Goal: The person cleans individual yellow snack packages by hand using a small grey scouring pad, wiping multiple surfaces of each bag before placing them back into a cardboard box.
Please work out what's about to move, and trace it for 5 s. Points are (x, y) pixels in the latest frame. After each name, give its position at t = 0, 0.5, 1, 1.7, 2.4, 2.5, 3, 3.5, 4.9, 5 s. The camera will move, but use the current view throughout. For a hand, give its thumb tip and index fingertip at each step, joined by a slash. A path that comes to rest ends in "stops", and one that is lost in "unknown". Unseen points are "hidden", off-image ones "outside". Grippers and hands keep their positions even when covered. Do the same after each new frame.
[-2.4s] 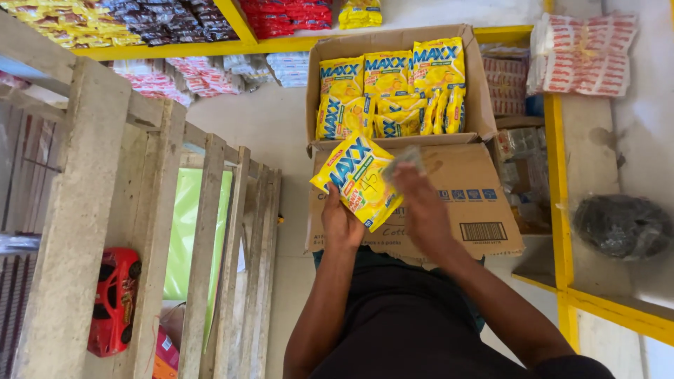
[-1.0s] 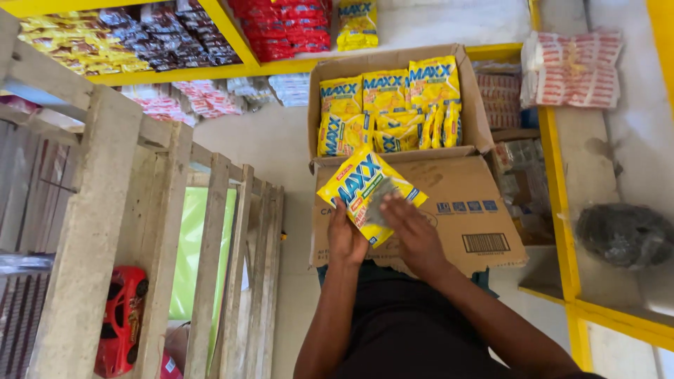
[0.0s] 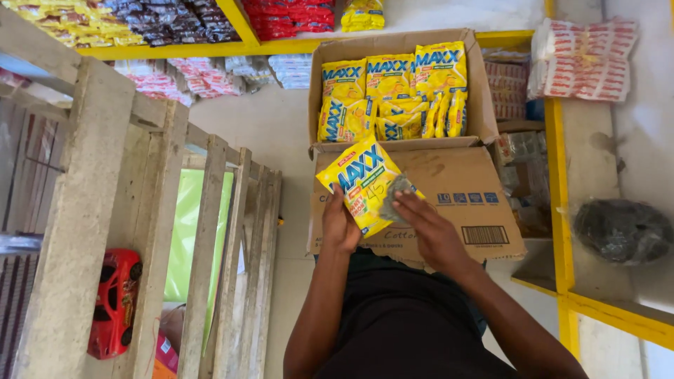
yellow MAXX candy bag: (368, 187) (391, 202) (382, 195) (394, 194) (393, 214) (393, 220) (394, 209) (402, 214) (388, 207) (397, 200)
small grey scouring pad: (398, 199) (404, 160) (432, 199) (380, 203) (384, 185) (399, 176) (406, 179) (425, 181) (403, 189) (379, 208)
left hand: (338, 186)/(355, 175) (361, 193)/(377, 183) (340, 185)/(359, 176) (353, 188)/(377, 178) (369, 204)/(386, 198) (374, 206)/(386, 200) (363, 195)/(384, 185) (377, 207)/(389, 186) (354, 188)/(379, 180) (350, 188)/(376, 180)
right hand: (419, 222)/(395, 202) (423, 186)/(401, 158) (437, 199)/(430, 182) (397, 234)/(379, 208) (401, 201)/(387, 180) (415, 191)/(403, 170) (414, 206)/(418, 177) (426, 200)/(436, 170) (417, 214)/(413, 188) (401, 230)/(389, 208)

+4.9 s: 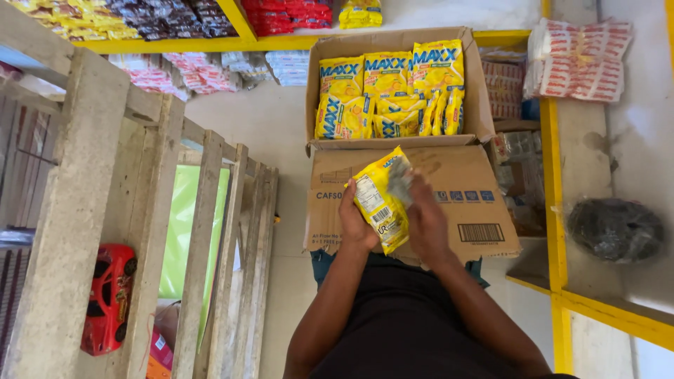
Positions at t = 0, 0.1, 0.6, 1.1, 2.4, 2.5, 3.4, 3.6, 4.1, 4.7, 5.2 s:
yellow MAXX candy bag: (385, 199) (395, 192) (366, 185) (397, 204) (396, 228) (395, 226) (396, 197) (386, 200) (372, 180) (359, 181) (379, 189)
small grey scouring pad: (400, 181) (376, 200) (408, 226) (375, 223) (370, 207) (371, 200) (369, 212) (393, 170) (371, 226) (386, 186) (368, 196)
left hand: (351, 180)/(376, 172) (347, 180)/(373, 171) (312, 175)/(343, 159) (347, 180)/(385, 181) (359, 190)/(388, 191) (356, 191)/(386, 194) (348, 181)/(381, 178) (346, 181)/(379, 172) (320, 175)/(346, 162) (309, 183)/(332, 164) (330, 187)/(360, 170)
right hand: (414, 206)/(410, 180) (398, 222)/(386, 200) (426, 235)/(415, 221) (400, 235)/(375, 220) (401, 215)/(374, 202) (399, 210)/(375, 196) (397, 224)/(375, 208) (409, 194)/(390, 176) (395, 241)/(374, 228) (400, 216)/(384, 196) (389, 218)/(373, 196)

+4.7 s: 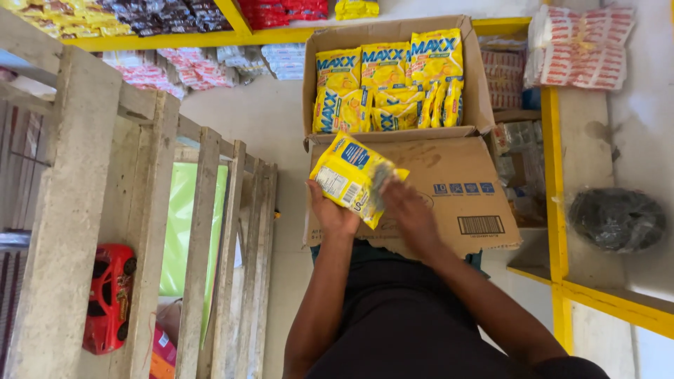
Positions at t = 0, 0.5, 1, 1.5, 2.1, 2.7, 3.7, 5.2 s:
yellow MAXX candy bag: (357, 179) (378, 186) (385, 190) (383, 193) (375, 212) (368, 195) (381, 205) (378, 210)
small grey scouring pad: (384, 183) (366, 193) (365, 187) (417, 182) (358, 214) (372, 224) (351, 218) (360, 221)
left hand: (307, 181)/(330, 162) (328, 186)/(358, 168) (336, 182)/(365, 169) (343, 170)/(367, 166) (372, 178)/(360, 170) (334, 204)/(335, 196) (327, 227)/(344, 217) (339, 188)/(369, 179)
right hand: (399, 213)/(383, 193) (388, 215)/(371, 193) (394, 205)/(372, 183) (412, 191)/(400, 175) (379, 238)/(353, 219) (388, 238)/(364, 223) (381, 233)/(347, 217) (379, 234)/(354, 221)

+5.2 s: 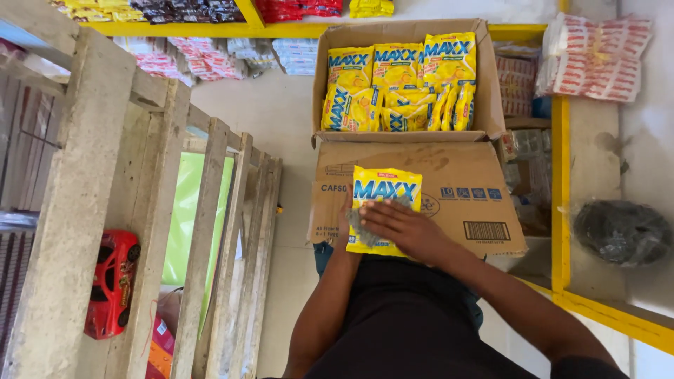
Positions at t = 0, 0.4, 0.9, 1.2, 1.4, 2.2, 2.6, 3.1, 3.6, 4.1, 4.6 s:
yellow MAXX candy bag: (385, 211) (383, 209) (374, 197) (377, 199) (373, 185) (361, 176) (385, 196) (385, 199) (395, 202) (400, 209) (394, 200)
small grey scouring pad: (369, 221) (394, 173) (389, 222) (434, 167) (386, 198) (391, 190) (363, 215) (429, 188) (440, 202) (389, 204) (439, 174)
left hand: (347, 186)/(378, 179) (345, 185)/(374, 175) (330, 180)/(362, 167) (332, 176)/(366, 164) (329, 170)/(368, 155) (317, 170)/(348, 147) (332, 176)/(376, 162) (337, 177)/(379, 165) (378, 193)/(389, 185) (392, 205)/(397, 187) (389, 205)/(390, 188)
right hand: (387, 235)/(363, 220) (415, 190)/(398, 169) (408, 236)/(382, 220) (437, 185)/(431, 164) (409, 218)/(398, 200) (414, 207)/(408, 182) (381, 224)/(359, 209) (432, 176)/(421, 168) (437, 195)/(433, 183) (410, 215)/(392, 189) (435, 189)/(435, 166)

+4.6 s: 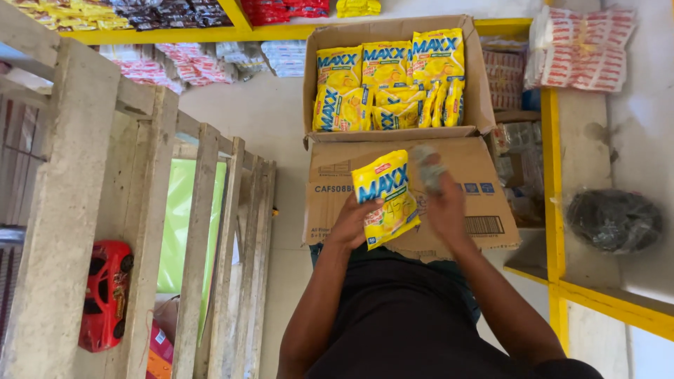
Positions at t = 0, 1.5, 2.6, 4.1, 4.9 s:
yellow MAXX candy bag: (385, 198) (385, 198) (365, 180) (380, 198) (367, 191)
small grey scouring pad: (428, 169) (394, 168) (363, 217) (411, 169) (407, 190)
left hand: (381, 203)/(381, 187) (374, 208)/(379, 183) (341, 179)/(357, 169) (348, 187)/(372, 180) (341, 187)/(361, 178)
right hand: (425, 185)/(423, 162) (414, 183)/(394, 157) (389, 230)/(364, 207) (415, 184)/(405, 155) (417, 198)/(404, 170)

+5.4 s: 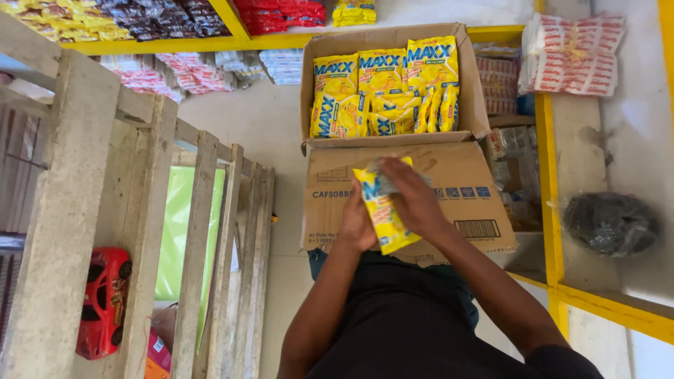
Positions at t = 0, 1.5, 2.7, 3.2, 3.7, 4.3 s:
yellow MAXX candy bag: (389, 205) (388, 207) (378, 198) (371, 184) (365, 171) (364, 173)
small grey scouring pad: (383, 179) (364, 214) (416, 186) (424, 201) (401, 195) (425, 200)
left hand: (352, 179)/(385, 173) (324, 174)/(373, 174) (308, 179)/(362, 169) (303, 169)/(360, 158) (301, 168)/(355, 148) (304, 168)/(350, 146)
right hand: (403, 196)/(385, 162) (386, 228)/(353, 214) (427, 206)/(413, 175) (429, 213)/(420, 186) (414, 213)/(404, 186) (429, 208)/(424, 179)

